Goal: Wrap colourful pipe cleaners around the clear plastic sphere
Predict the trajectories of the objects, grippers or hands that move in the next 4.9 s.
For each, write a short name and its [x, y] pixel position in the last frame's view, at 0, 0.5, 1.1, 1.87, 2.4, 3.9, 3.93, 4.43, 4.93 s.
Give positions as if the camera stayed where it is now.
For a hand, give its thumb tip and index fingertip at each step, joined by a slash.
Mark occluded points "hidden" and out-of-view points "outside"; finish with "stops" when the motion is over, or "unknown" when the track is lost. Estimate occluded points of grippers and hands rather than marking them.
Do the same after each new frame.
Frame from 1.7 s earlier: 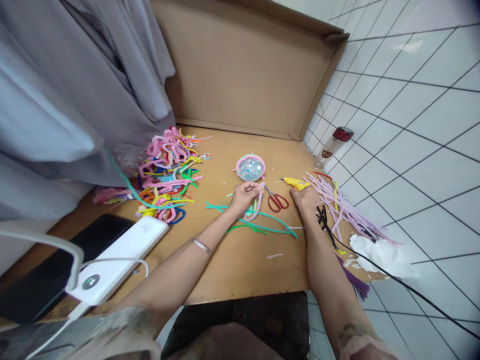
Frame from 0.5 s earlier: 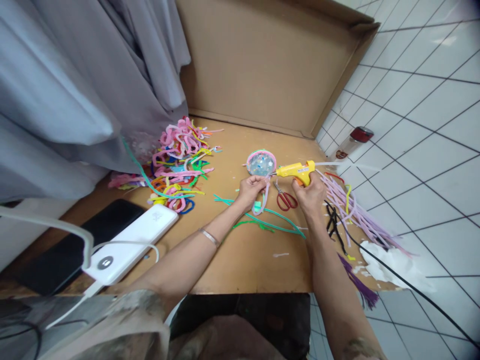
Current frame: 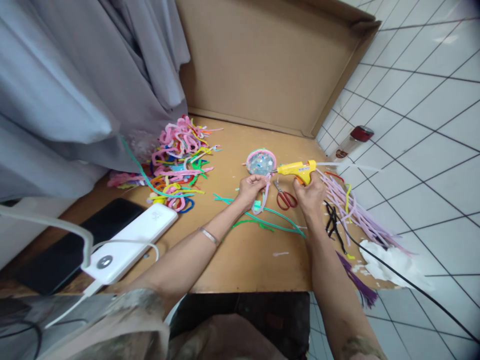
yellow hot glue gun: [299, 169] [296, 170] [297, 169] [314, 173] [315, 184] stops
right hand: [297, 180]/[302, 179] [295, 180]/[299, 179] [295, 179]/[298, 179] [309, 180]/[317, 181] [308, 188]/[323, 191] [270, 183]/[271, 185] stops

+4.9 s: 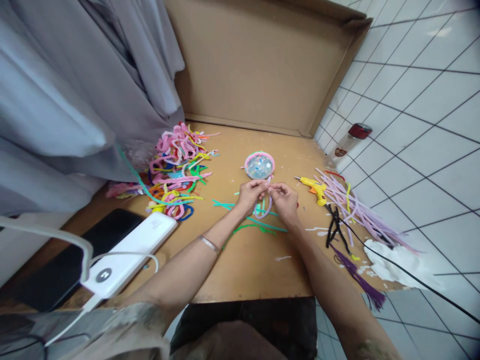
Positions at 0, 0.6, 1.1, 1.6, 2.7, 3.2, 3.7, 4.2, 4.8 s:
right hand: [268, 187]/[269, 188] [269, 188]/[269, 189] [274, 184]/[273, 185] [273, 185]/[273, 186] [277, 180]/[277, 187] [277, 180]/[277, 188] [277, 179]/[274, 188] [276, 183]/[274, 188] [275, 172]/[269, 179]

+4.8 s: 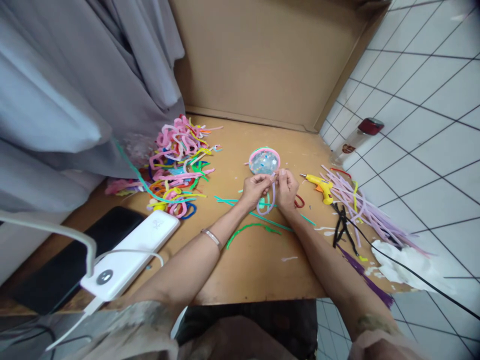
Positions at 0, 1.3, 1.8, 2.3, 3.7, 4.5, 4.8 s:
yellow hot glue gun: [323, 186] [315, 178] [315, 178] [311, 174] [317, 180] stops
left hand: [276, 177]/[271, 182] [275, 180]/[271, 182] [276, 178]/[272, 182] [278, 178]/[272, 182] [285, 183]/[275, 188] stops
right hand: [282, 170]/[274, 176] [318, 184]/[324, 179] [316, 187]/[321, 173] [313, 181]/[312, 173] [277, 178]/[279, 183] [282, 173]/[277, 181] [279, 176]/[280, 182]

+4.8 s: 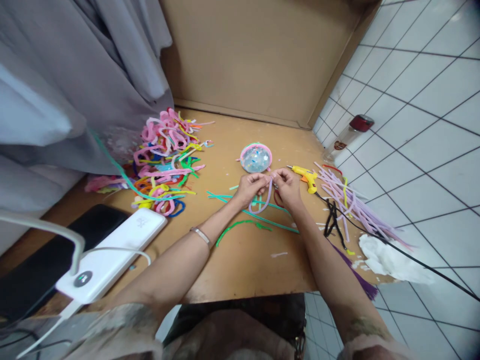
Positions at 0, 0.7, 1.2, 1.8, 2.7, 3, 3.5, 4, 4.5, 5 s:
looped lilac pipe cleaner: [268, 195] [266, 195] [269, 189] [268, 187] [270, 181] [267, 179] [269, 179] [269, 178] [262, 169] [264, 168]
left hand: [274, 177]/[267, 185] [273, 176]/[266, 186] [270, 173]/[262, 177] [262, 168]/[257, 176] [266, 176]/[262, 182] [262, 171]/[256, 180] [261, 170]/[260, 178] [257, 167]/[252, 177] [245, 160]/[242, 173] [245, 159]/[242, 173]
right hand: [271, 173]/[272, 178] [272, 171]/[273, 178] [268, 172]/[266, 175] [267, 174]/[265, 180] [264, 180]/[261, 183] [263, 179]/[261, 181] [266, 181]/[263, 184] [267, 178]/[265, 180] [277, 168]/[277, 171] [281, 167]/[283, 169]

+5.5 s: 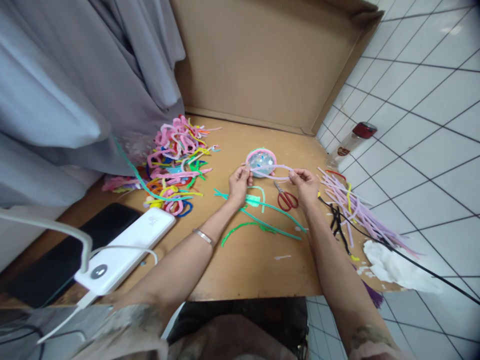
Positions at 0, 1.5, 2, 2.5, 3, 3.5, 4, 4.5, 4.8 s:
clear plastic sphere with pipe cleaner bands: [261, 163] [261, 163] [262, 163] [262, 168] [260, 171] stops
left hand: [251, 163]/[250, 175] [242, 165]/[245, 170] [246, 165]/[247, 172] [244, 163]/[246, 170] [241, 162]/[243, 169] [243, 166]/[245, 171] stops
right hand: [289, 170]/[291, 173] [274, 172]/[277, 174] [273, 168]/[276, 170] [275, 167]/[276, 171] [275, 169]/[275, 172] [276, 172]/[278, 174] stops

